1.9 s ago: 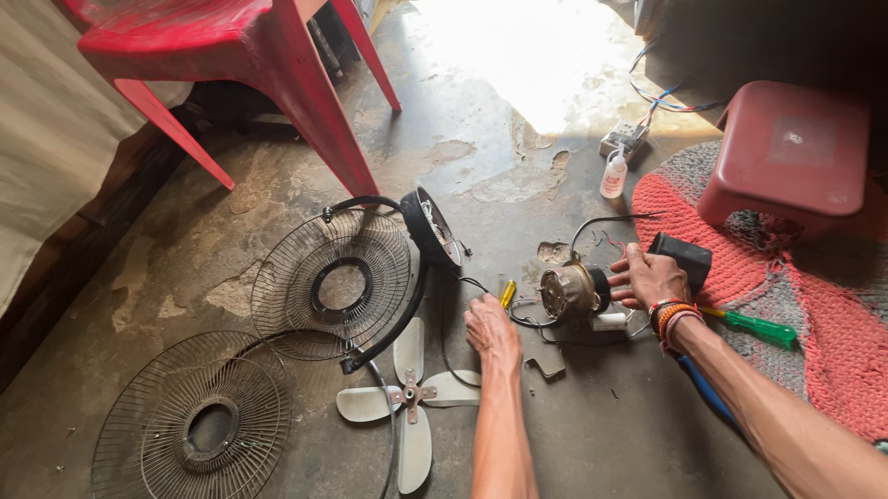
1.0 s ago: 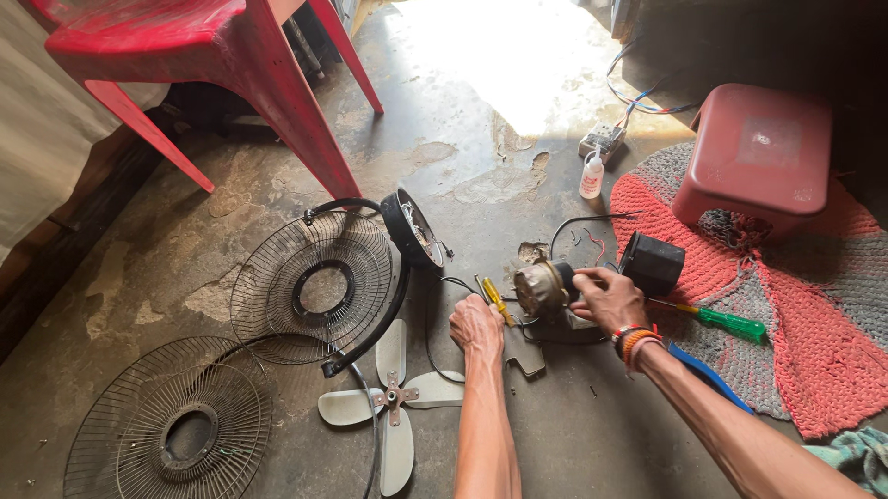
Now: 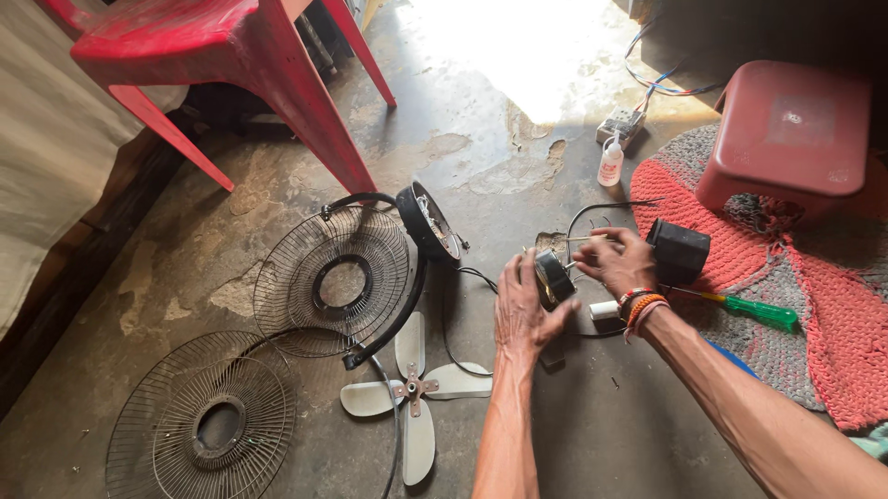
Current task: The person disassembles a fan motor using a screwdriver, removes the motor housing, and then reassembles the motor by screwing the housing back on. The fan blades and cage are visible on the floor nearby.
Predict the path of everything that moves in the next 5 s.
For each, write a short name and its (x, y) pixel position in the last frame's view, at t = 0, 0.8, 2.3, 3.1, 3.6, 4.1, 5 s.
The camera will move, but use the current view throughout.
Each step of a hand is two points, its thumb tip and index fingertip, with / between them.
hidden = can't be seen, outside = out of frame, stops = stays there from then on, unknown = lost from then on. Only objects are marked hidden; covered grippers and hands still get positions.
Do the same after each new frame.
round metal fan motor: (549, 277) (530, 268) (531, 267) (531, 267) (532, 266) (545, 260) (552, 262)
left hand: (573, 305)/(529, 252) (535, 284)/(512, 243) (533, 280)/(518, 240) (533, 282)/(519, 241) (531, 282)/(518, 241) (556, 271)/(506, 228) (546, 286)/(523, 266)
right hand: (595, 242)/(594, 237) (583, 237)/(576, 237) (574, 236)/(570, 232) (573, 236)/(570, 232) (570, 233)/(567, 230) (584, 246)/(579, 234) (587, 254)/(592, 255)

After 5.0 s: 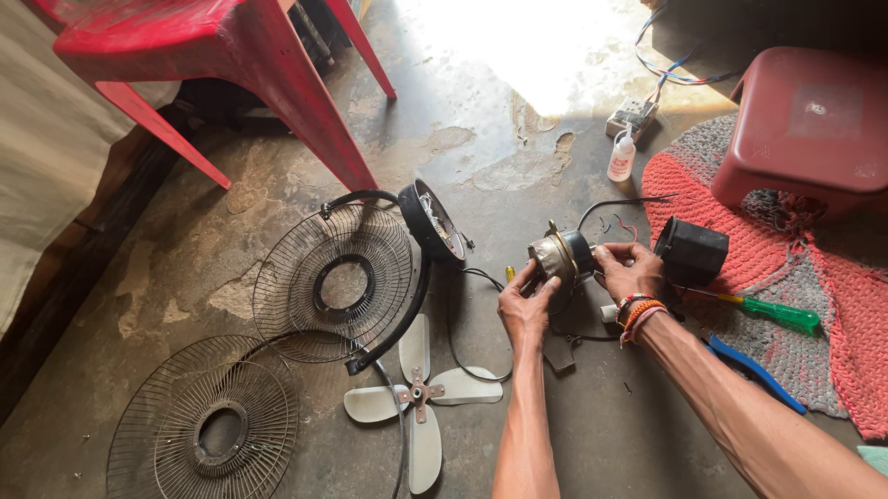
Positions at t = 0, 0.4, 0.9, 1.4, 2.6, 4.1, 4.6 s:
round metal fan motor: (562, 256) (565, 255) (568, 252) (571, 253) (583, 252) (575, 247) (574, 248)
left hand: (556, 282)/(532, 261) (560, 276)/(536, 256) (573, 267)/(548, 247) (585, 265)/(540, 235) (606, 257)/(551, 234) (583, 284)/(564, 255) (528, 299)/(508, 283)
right hand: (599, 248)/(603, 249) (607, 252)/(606, 254) (611, 245)/(609, 254) (610, 242)/(610, 251) (616, 246)/(611, 252) (604, 217)/(597, 227) (601, 215)/(594, 233)

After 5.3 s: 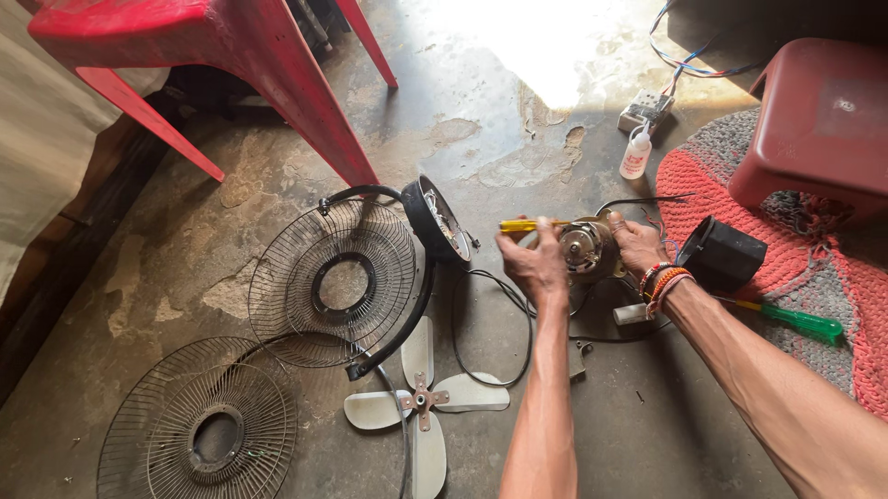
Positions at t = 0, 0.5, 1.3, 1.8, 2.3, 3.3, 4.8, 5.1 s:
yellow-handled screwdriver: (531, 225) (553, 227) (548, 213) (550, 246) (555, 259) (576, 246) (588, 259) (586, 254)
left hand: (538, 220)/(521, 220) (566, 222)/(549, 220) (564, 212)/(537, 201) (564, 235)/(542, 240) (571, 243)/(551, 251) (581, 244)/(571, 235) (597, 257)/(581, 263) (595, 253)/(581, 258)

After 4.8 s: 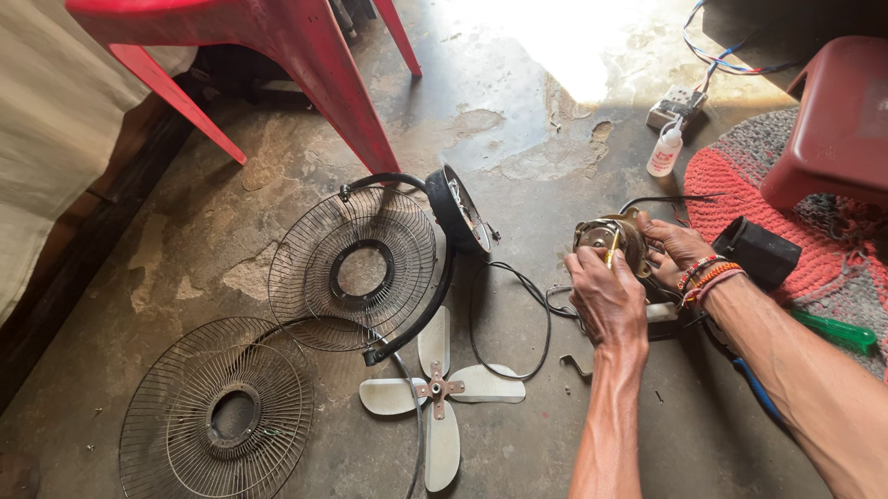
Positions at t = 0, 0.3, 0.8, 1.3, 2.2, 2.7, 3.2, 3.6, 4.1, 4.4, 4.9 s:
round metal fan motor: (610, 245) (610, 247) (619, 246) (611, 249) (612, 251) (610, 250) (605, 247) (589, 247) (577, 252) (582, 259) (611, 262)
yellow-handled screwdriver: (610, 254) (609, 249) (607, 239) (596, 245) (593, 250) (591, 245) (568, 238) (551, 233) (521, 245) (514, 250) (562, 240)
left hand: (619, 252)/(602, 258) (617, 249)/(603, 253) (599, 251)/(594, 238) (582, 260)/(582, 245) (587, 261)/(580, 249) (586, 254)/(579, 245) (559, 259)/(563, 229) (610, 257)/(568, 227) (591, 261)/(535, 245) (598, 269)/(538, 256) (646, 277)/(585, 242)
right hand: (641, 215)/(633, 221) (640, 215)/(632, 220) (641, 218)/(634, 223) (634, 218)/(630, 221) (624, 228)/(625, 216) (626, 224)/(626, 229) (627, 216)/(630, 220) (609, 230)/(606, 233) (624, 236)/(622, 231) (630, 238)/(626, 235) (635, 247)/(612, 246)

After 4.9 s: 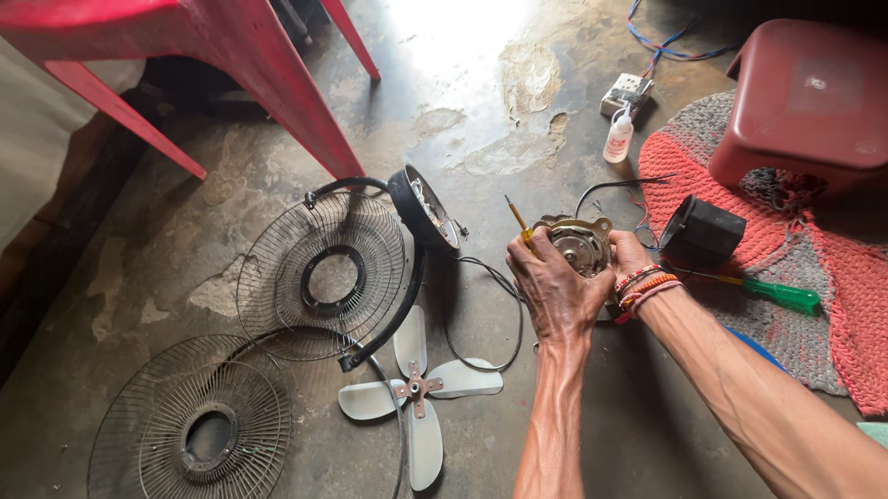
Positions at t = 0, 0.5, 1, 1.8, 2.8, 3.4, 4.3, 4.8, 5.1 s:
round metal fan motor: (576, 248) (599, 258) (589, 276) (586, 279) (585, 281) (586, 281) (580, 279) stops
yellow-handled screwdriver: (524, 230) (548, 232) (572, 250) (576, 246) (587, 209) (582, 223) (565, 271) (557, 273) (515, 230)
left hand: (606, 260)/(546, 230) (638, 260)/(569, 245) (577, 257)/(579, 234) (588, 255)/(584, 233) (598, 220)/(587, 200) (579, 234)/(579, 212) (606, 314)/(560, 252) (590, 275)/(544, 254) (519, 241)/(519, 241)
right hand: (600, 232)/(578, 233) (610, 246)/(584, 252) (596, 256)/(580, 251) (591, 255)/(577, 254) (586, 258)/(572, 259) (585, 258)/(572, 260) (593, 252)/(572, 261) (587, 255)/(571, 260) (586, 255)/(574, 258)

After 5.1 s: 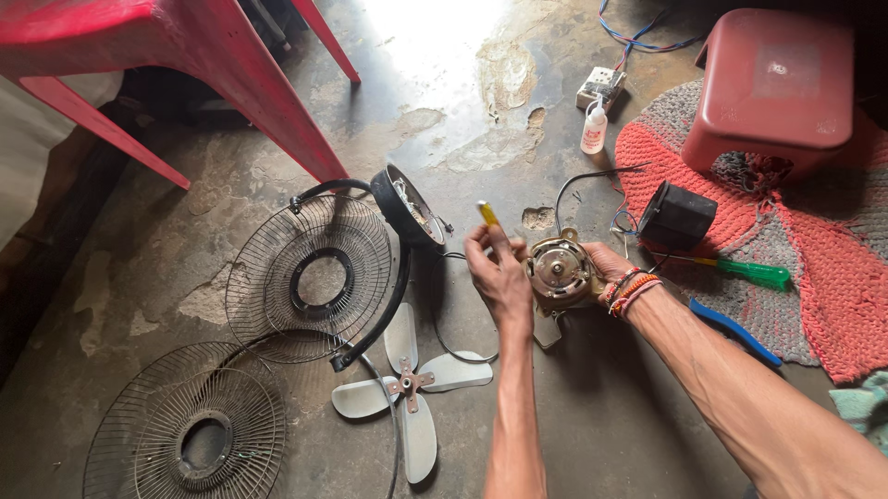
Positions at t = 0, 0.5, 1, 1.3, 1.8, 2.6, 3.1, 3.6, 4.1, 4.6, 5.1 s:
round metal fan motor: (559, 270) (562, 272) (558, 271) (542, 264) (536, 256) (546, 256) stops
yellow-handled screwdriver: (493, 222) (525, 224) (504, 244) (485, 242) (469, 249) (490, 230) (485, 215) (481, 232) (479, 243) (481, 228) (485, 217)
left hand: (497, 233)/(498, 233) (531, 219)/(517, 220) (507, 240)/(492, 242) (480, 239)/(480, 244) (468, 244)/(466, 251) (490, 228)/(477, 224) (488, 215)/(479, 209) (484, 226)/(468, 225) (485, 238)/(468, 239) (484, 223)/(471, 224) (485, 213)/(478, 208)
right hand: (565, 245)/(553, 249) (566, 245)/(552, 250) (562, 248)/(550, 256) (554, 236)/(551, 248) (546, 227)/(554, 243) stops

